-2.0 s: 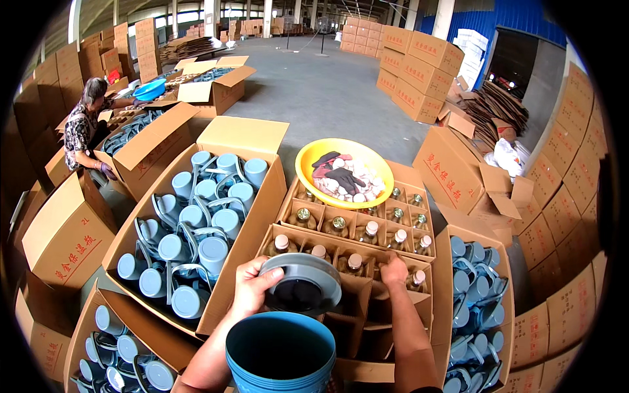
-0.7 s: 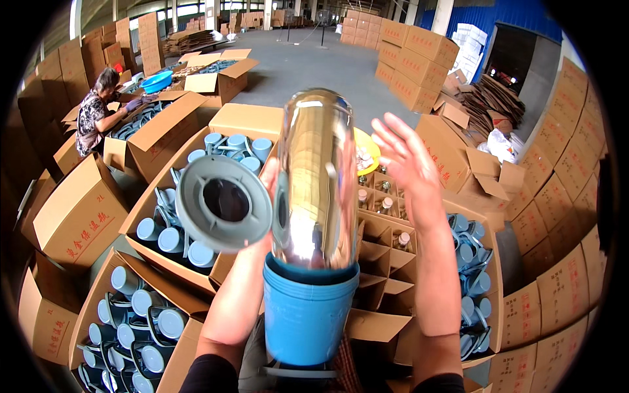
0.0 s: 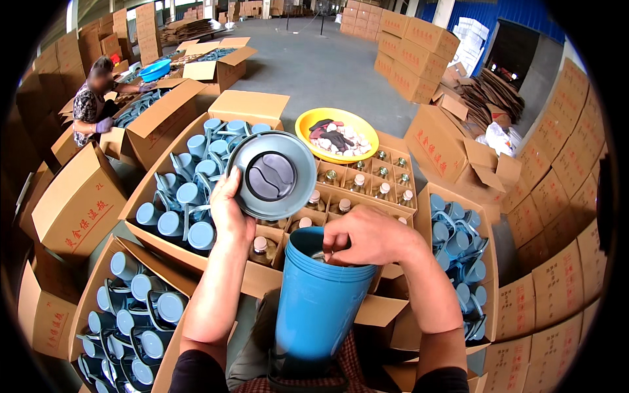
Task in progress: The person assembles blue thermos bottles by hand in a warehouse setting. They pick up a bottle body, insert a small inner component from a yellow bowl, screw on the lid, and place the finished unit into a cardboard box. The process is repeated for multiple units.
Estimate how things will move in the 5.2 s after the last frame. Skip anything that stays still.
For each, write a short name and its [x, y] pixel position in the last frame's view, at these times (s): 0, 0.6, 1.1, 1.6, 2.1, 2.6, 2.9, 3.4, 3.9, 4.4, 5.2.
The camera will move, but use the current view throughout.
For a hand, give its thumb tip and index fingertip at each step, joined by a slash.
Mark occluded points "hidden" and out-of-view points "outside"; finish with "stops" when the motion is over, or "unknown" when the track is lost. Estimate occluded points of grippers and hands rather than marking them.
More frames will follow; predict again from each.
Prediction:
blue thermos body: [320, 300] [335, 291] [335, 315] [313, 305] [311, 305] [307, 305] [309, 304] [317, 298] [323, 305] [318, 338] [341, 353]
grey thermos base cap: [271, 175] [341, 242] [339, 258] [316, 241] [318, 242] [312, 238] [310, 239] [327, 239] [343, 247] [350, 280] [400, 296]
left hand: [233, 168]/[241, 158] [316, 267]/[328, 240] [326, 322]/[327, 265] [312, 277]/[301, 240] [314, 269]/[303, 242] [314, 258]/[299, 242] [312, 262]/[299, 244] [332, 246]/[317, 245] [348, 262]/[336, 254] [325, 257]/[344, 261] [361, 294]/[370, 295]
right hand: [334, 261]/[336, 250] [397, 242]/[373, 240] [362, 314]/[371, 257] [334, 233]/[346, 241] [336, 224]/[339, 234] [331, 213]/[328, 232] [345, 209]/[327, 228] [357, 209]/[325, 218] [375, 217]/[330, 223] [391, 302]/[367, 297] [406, 329]/[401, 319]

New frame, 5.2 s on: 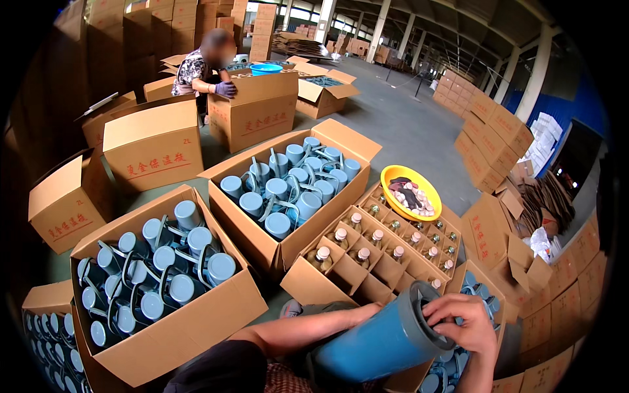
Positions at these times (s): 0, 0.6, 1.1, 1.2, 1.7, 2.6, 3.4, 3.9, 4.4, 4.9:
blue thermos body: [374, 346] [359, 319] [354, 308] [390, 317] [483, 349] [464, 340] stops
grey thermos base cap: [430, 316] [387, 269] [359, 243] [404, 251] [492, 314] hidden hidden hidden hidden hidden
blue thermos body: hidden hidden [459, 370] [459, 370] [459, 370] [459, 370] [465, 362] [462, 357] [492, 347] [392, 324]
left hand: [396, 316]/[401, 320] [345, 287]/[348, 303] [340, 285]/[349, 290] [362, 288]/[370, 293] [461, 339]/[466, 347] [446, 339]/[456, 341] [458, 346]/[462, 348] [446, 354]/[446, 357] [422, 335]/[423, 341] [384, 313]/[389, 317]
right hand: [435, 329]/[437, 316] [409, 345]/[414, 331] [361, 392]/[367, 392] [379, 391]/outside [477, 390]/outside [487, 350]/[487, 347] [476, 356]/[476, 356] [474, 353]/[473, 358] [514, 342]/[514, 341] [380, 391]/[388, 374]

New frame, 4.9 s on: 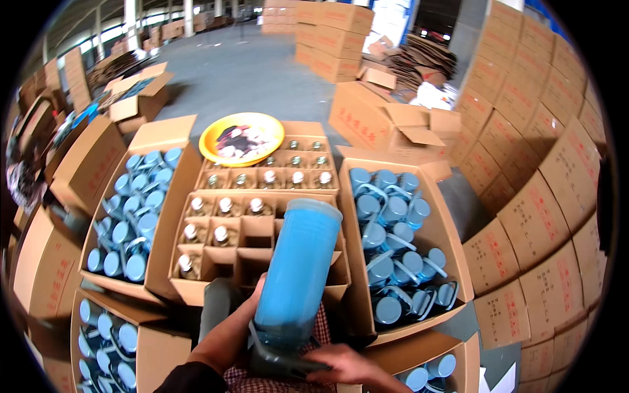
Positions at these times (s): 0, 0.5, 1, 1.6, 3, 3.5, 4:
blue thermos body: [297, 280] [248, 305] [196, 298] [154, 274] [140, 282] [140, 282] [159, 287]
grey thermos base cap: [314, 208] [238, 246] [177, 245] [146, 234] [110, 207] [130, 218] [182, 242]
silver glass thermos liner: [222, 238] [222, 238] [226, 238] [230, 237] [136, 179] [186, 260] hidden
left hand: [280, 276]/[288, 275] [231, 297]/[236, 294] [153, 261]/[155, 239] [138, 249]/[146, 228] [135, 183]/[155, 169] [133, 210]/[158, 200] [159, 263]/[171, 243]
right hand: [309, 378]/[300, 358] [226, 237]/[248, 250] [201, 211]/[177, 227] [232, 236]/[236, 229] [151, 156]/[154, 113] [204, 255]/[182, 251] [224, 212]/[206, 216]

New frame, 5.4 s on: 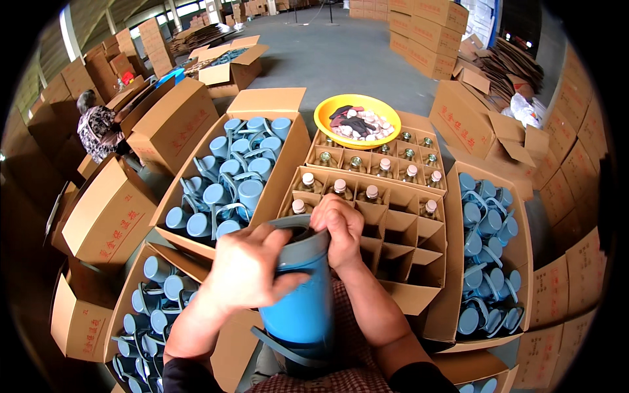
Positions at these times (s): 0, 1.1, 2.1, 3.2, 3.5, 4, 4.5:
blue thermos body: [298, 300] [301, 319] [307, 261] [301, 261] [285, 285] [302, 282] [303, 284]
grey thermos base cap: [295, 239] [314, 237] [328, 230] [333, 229] [349, 232] [361, 232] [372, 232]
left hand: [300, 276]/[284, 243] [322, 261]/[304, 245] [376, 237]/[364, 238] [377, 244]/[360, 227] [315, 241]/[316, 240] [359, 238]/[355, 213] [351, 228]/[338, 228]
right hand: [328, 210]/[323, 229] [340, 200]/[327, 223] [385, 196]/[369, 220] [366, 184]/[362, 212] [396, 196]/[383, 224] [377, 212]/[359, 217] [396, 197]/[353, 198]

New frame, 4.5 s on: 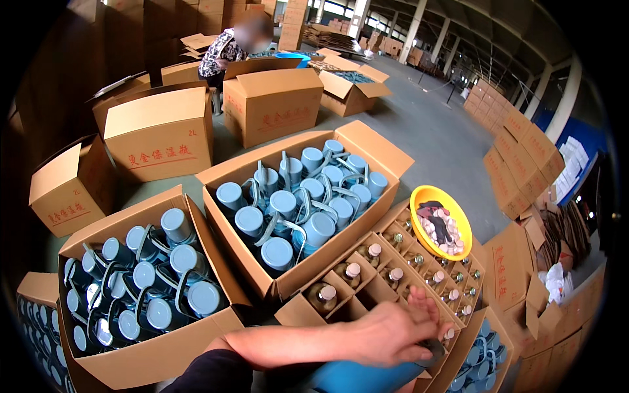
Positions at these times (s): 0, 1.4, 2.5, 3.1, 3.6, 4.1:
blue thermos body: [362, 375] outside outside [332, 367] outside outside
grey thermos base cap: [428, 351] [413, 370] [436, 386] [367, 307] [459, 361] hidden
left hand: [428, 348]/[414, 340] [401, 389]/[423, 361] outside/[342, 386] [293, 345]/[297, 353] [386, 372]/[387, 380] outside
right hand: [452, 325]/[425, 310] [440, 348]/[414, 344] outside/[439, 378] outside outside outside

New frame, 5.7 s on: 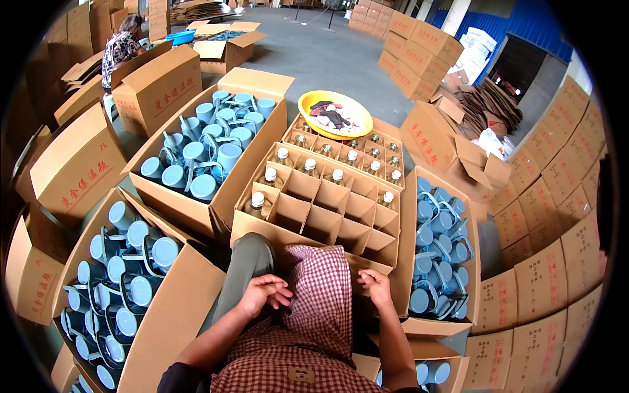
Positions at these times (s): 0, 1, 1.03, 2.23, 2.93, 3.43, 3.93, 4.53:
left hand: [280, 283]/[286, 285] [247, 267]/[254, 268] [242, 262]/[249, 262] [226, 205]/[221, 194] [229, 196]/[220, 193] [251, 183]/[247, 179] [327, 194]/[325, 184] [304, 183]/[289, 173]
right hand: [363, 273]/[360, 272] [334, 298]/[334, 299] [335, 294]/[335, 295] [337, 189]/[337, 191] [342, 213]/[338, 214] [345, 208]/[339, 208] [377, 183]/[369, 183] [308, 167]/[299, 155]

